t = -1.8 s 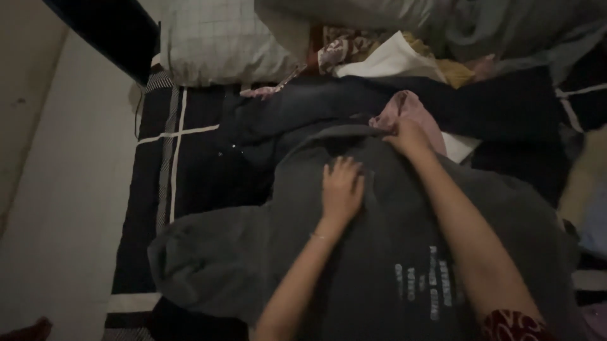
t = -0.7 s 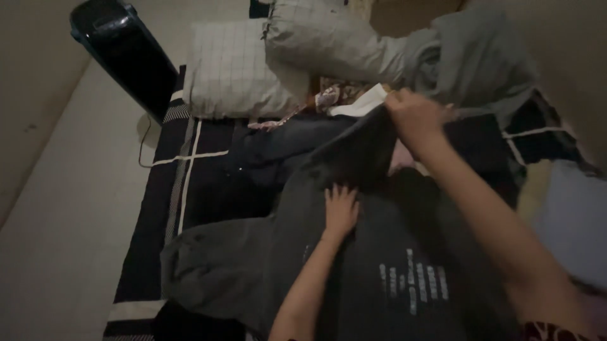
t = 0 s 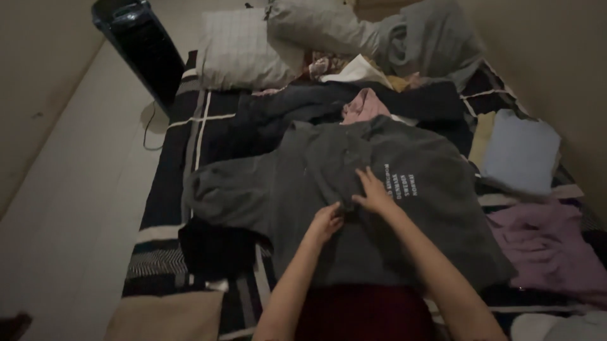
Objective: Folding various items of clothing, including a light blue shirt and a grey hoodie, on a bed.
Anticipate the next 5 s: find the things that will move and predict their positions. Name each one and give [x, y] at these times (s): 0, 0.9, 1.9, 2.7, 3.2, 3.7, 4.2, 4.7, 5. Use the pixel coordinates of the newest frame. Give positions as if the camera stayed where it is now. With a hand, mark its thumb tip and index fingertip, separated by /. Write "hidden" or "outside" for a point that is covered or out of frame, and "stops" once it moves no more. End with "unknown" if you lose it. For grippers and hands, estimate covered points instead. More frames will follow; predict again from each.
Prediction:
grey AC/DC hoodie: [360, 204] [361, 204] [362, 200] [367, 185] [372, 186] [370, 197] [365, 196] [360, 191] [359, 188]
left hand: [337, 201]/[337, 204] [348, 229]/[335, 225] [327, 220]/[319, 208] [307, 97]/[302, 100] [344, 148]/[334, 131] [335, 207]/[331, 190] [333, 239]/[325, 218] [331, 278]/[330, 238] [317, 266]/[322, 243]
right hand: [356, 198]/[359, 168] [355, 248]/[358, 236] [385, 237]/[392, 233] [381, 113]/[378, 116] [351, 150]/[355, 133] [353, 220]/[358, 200] [359, 249]/[363, 225] [364, 274]/[362, 234] [377, 261]/[379, 237]

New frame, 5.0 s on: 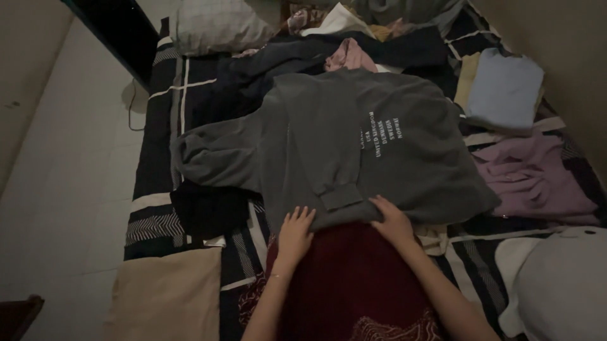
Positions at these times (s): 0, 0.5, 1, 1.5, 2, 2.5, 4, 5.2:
grey AC/DC hoodie: [346, 150] [341, 154] [345, 153] [345, 145] [345, 164] [344, 147] [350, 151] [351, 147]
left hand: [310, 232]/[313, 209] [293, 240]/[288, 218] [274, 242]/[279, 226] [263, 220]/[263, 214] [253, 228]/[249, 227] [258, 148]/[254, 144] [238, 200]/[235, 201] [310, 164]/[304, 148]
right hand: [370, 222]/[371, 197] [413, 226]/[417, 207] [437, 224]/[439, 207] [466, 197]/[467, 190] [464, 245]/[472, 237] [470, 163]/[465, 150] [491, 171]/[492, 165] [449, 160]/[459, 144]

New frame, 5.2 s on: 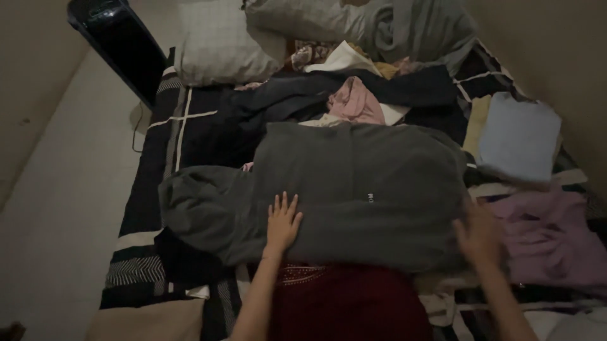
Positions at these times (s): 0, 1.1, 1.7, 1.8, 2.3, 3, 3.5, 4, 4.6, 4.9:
grey AC/DC hoodie: [346, 197] [349, 196] [345, 202] [345, 212] [332, 229] [326, 227] [337, 234] [336, 235] [327, 228] [323, 229]
left hand: [301, 212]/[296, 194] [311, 136]/[308, 125] [287, 142]/[286, 138] [284, 165]/[284, 162] [276, 244]/[280, 237] [250, 212]/[246, 204] [236, 174]/[235, 181] [238, 178]/[237, 182] [232, 187]/[229, 181] [202, 184]/[199, 179]
right hand: [454, 220]/[465, 203] [411, 140]/[416, 128] [449, 140]/[449, 142] [455, 163]/[448, 153] [454, 255]/[445, 243] [466, 234]/[471, 214] [456, 198]/[463, 193] [468, 195]/[470, 195] [427, 212]/[433, 192] [429, 212]/[439, 192]

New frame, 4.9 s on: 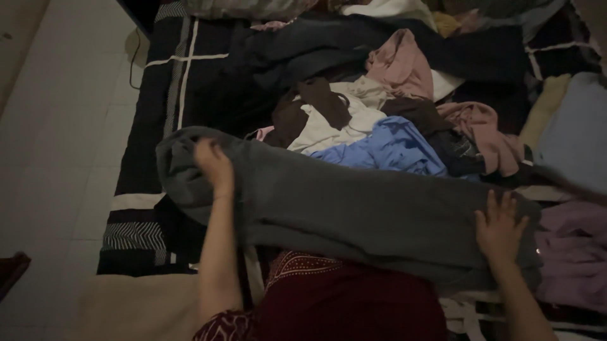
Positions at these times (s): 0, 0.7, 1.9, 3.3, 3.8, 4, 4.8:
grey AC/DC hoodie: [349, 213] [346, 207] [401, 214] [399, 214] [387, 203] [389, 208] [340, 219]
left hand: [216, 144]/[213, 138] [137, 163]/[152, 157] [281, 203]/[278, 175] [299, 189]/[284, 167] [357, 184]/[351, 161] [391, 214]/[391, 186] [278, 198]/[299, 186]
right hand: [476, 210]/[493, 189] [477, 215]/[498, 196] [380, 194]/[386, 190] [463, 213]/[471, 201] [498, 233]/[515, 240] [499, 233]/[524, 234] [272, 283]/[256, 258]

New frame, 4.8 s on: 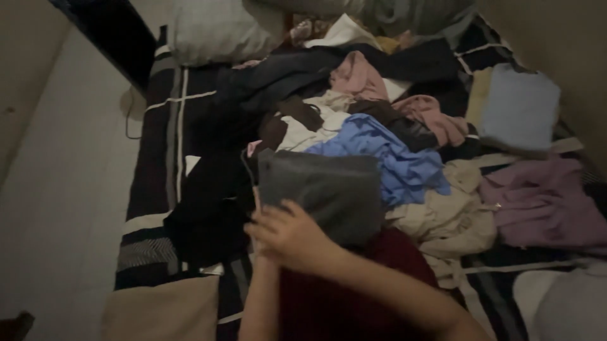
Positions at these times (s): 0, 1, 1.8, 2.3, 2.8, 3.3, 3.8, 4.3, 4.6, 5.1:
grey AC/DC hoodie: [321, 197] [316, 200] [308, 191] [308, 193] [308, 192] [306, 192] [310, 194] [307, 193] [298, 194] [362, 144]
left hand: [267, 195]/[284, 184] [294, 191]/[280, 175] [289, 181]/[272, 166] [288, 182]/[271, 166] [287, 182]/[270, 165] [286, 182]/[270, 166] [284, 181]/[269, 165] [283, 180]/[268, 165] [270, 183]/[252, 171] [319, 156]/[336, 135]
right hand: [270, 249]/[254, 225] [331, 197]/[334, 174] [318, 187]/[320, 164] [317, 187]/[319, 165] [316, 187]/[318, 164] [316, 187]/[317, 165] [353, 186]/[359, 185] [340, 187]/[344, 174] [323, 195]/[335, 172] [354, 184]/[361, 144]

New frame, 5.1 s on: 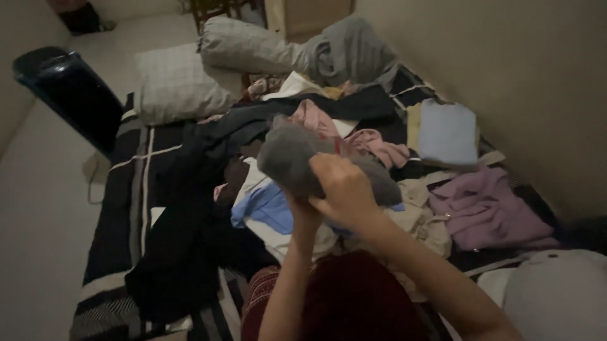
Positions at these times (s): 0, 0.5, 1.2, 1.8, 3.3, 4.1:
grey AC/DC hoodie: [318, 166] [350, 213] [344, 211] [360, 251] [336, 306] [333, 305]
left hand: [284, 184]/[297, 164] [321, 227]/[322, 228] [314, 225]/[309, 228] [325, 269]/[318, 264] [308, 249]/[288, 235] [271, 246]/[264, 253]
right hand: [312, 196]/[312, 161] [345, 269]/[347, 254] [373, 222]/[385, 227] [395, 270]/[404, 259] [333, 243]/[345, 224] [348, 227]/[363, 224]

